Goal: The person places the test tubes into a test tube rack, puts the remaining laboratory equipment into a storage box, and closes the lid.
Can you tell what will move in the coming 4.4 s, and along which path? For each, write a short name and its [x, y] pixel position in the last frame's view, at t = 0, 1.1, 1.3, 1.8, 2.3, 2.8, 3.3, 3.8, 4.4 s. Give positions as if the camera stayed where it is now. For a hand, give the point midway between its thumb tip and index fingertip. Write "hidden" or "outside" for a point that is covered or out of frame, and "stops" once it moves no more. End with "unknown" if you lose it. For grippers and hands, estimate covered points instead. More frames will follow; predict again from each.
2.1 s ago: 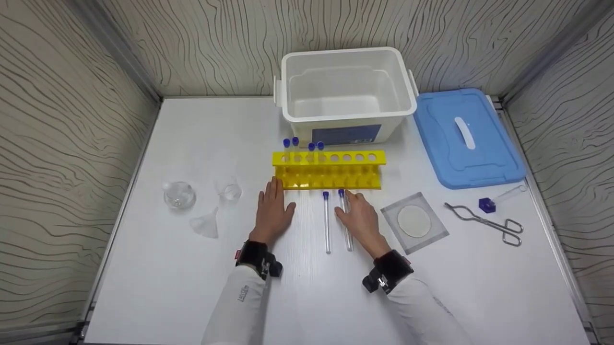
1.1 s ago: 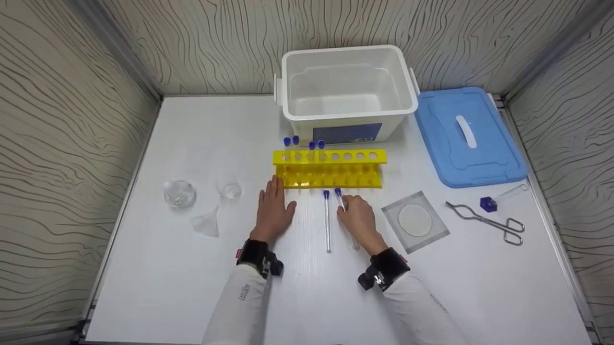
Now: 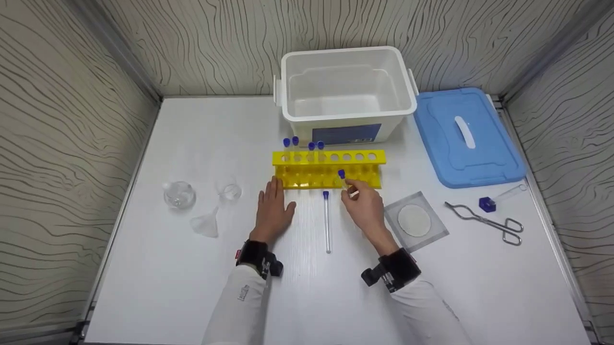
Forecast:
clear test tube with blue cap: [353, 196] [348, 148] [345, 144] [341, 146] [338, 157] [335, 162] stops
right hand: [351, 194] [356, 148] [353, 146] [347, 146] [344, 156] [343, 161] [344, 161] [353, 165] [344, 188]

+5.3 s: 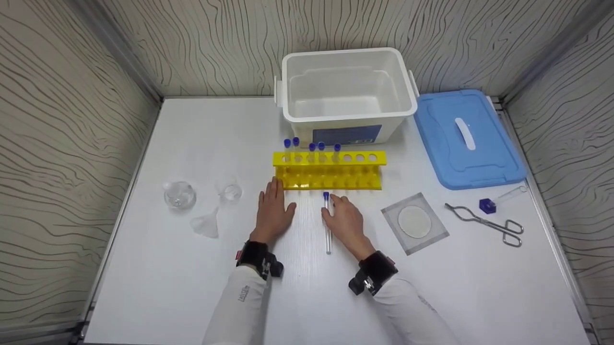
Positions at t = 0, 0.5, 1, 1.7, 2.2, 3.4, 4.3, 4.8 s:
clear test tube with blue cap: [327, 222] [327, 223] [332, 223] [337, 217] [341, 208] [351, 168] [354, 145] [350, 154]
right hand: [334, 210] [333, 213] [334, 213] [338, 208] [341, 200] [358, 165] [360, 146] [358, 153]

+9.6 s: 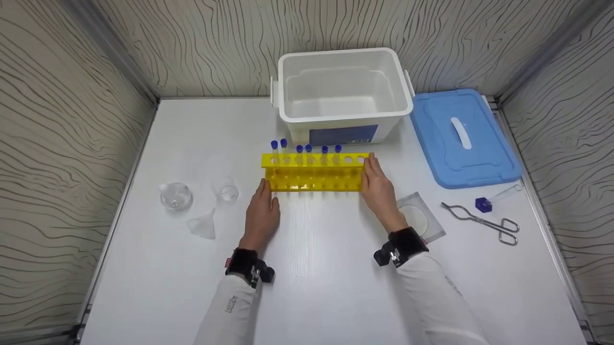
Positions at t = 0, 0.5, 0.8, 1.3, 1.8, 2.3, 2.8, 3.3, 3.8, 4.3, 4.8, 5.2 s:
clear test tube with blue cap: [323, 166] [316, 166] [308, 167] [301, 167] [290, 168] [284, 165] [278, 162] [267, 163] [271, 163] [270, 162] [268, 158] [262, 155]
clear test tube with blue cap: [336, 165] [327, 166] [321, 166] [314, 167] [302, 168] [297, 166] [290, 163] [279, 164] [282, 163] [281, 162] [279, 159] [274, 157]
yellow test tube rack: [318, 172] [309, 172] [303, 173] [296, 174] [285, 174] [281, 171] [274, 167] [264, 169] [266, 169] [266, 168] [264, 165] [257, 162]
left hand: [279, 197] [275, 200] [282, 199] [292, 196] [297, 195] [305, 191] [302, 189] [303, 180] [317, 176] [322, 173] [318, 169] [313, 166]
right hand: [371, 173] [363, 174] [356, 174] [348, 175] [336, 177] [330, 176] [322, 173] [318, 176] [342, 180] [356, 195] [361, 204] [373, 186]

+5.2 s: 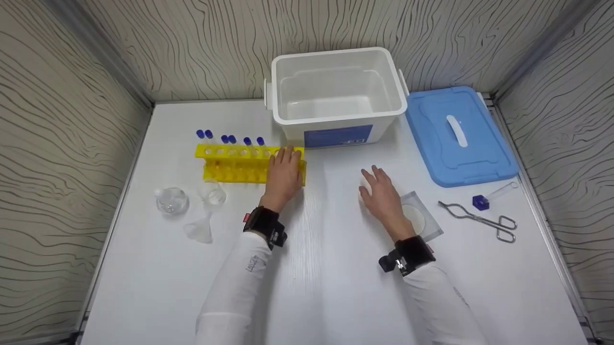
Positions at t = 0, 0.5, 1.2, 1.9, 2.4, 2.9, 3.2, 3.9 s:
clear test tube with blue cap: [257, 158] [247, 156] [237, 154] [217, 154] [201, 156] [186, 159] [177, 160] [174, 160]
clear test tube with blue cap: [269, 159] [259, 157] [249, 155] [229, 155] [213, 156] [198, 158] [189, 159] [186, 159]
yellow test tube rack: [252, 165] [244, 162] [233, 160] [214, 160] [199, 161] [184, 164] [175, 165] [172, 166]
left hand: [308, 167] [299, 166] [288, 165] [271, 162] [255, 162] [238, 163] [231, 163] [233, 157]
right hand: [369, 186] [391, 155] [398, 121] [387, 119] [385, 122] stops

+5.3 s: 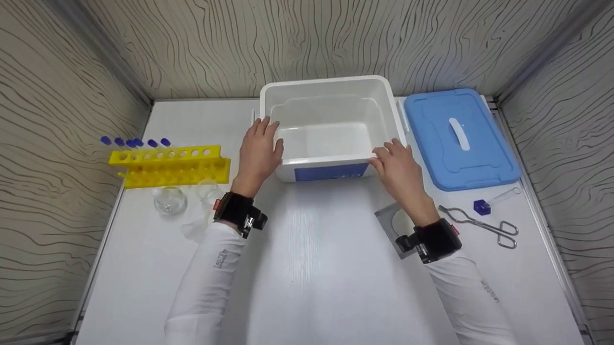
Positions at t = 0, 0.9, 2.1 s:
white plastic storage box: [330, 128] [328, 138] [328, 146]
left hand: [286, 139] [270, 145] [269, 153]
right hand: [379, 165] [376, 179] [394, 131]

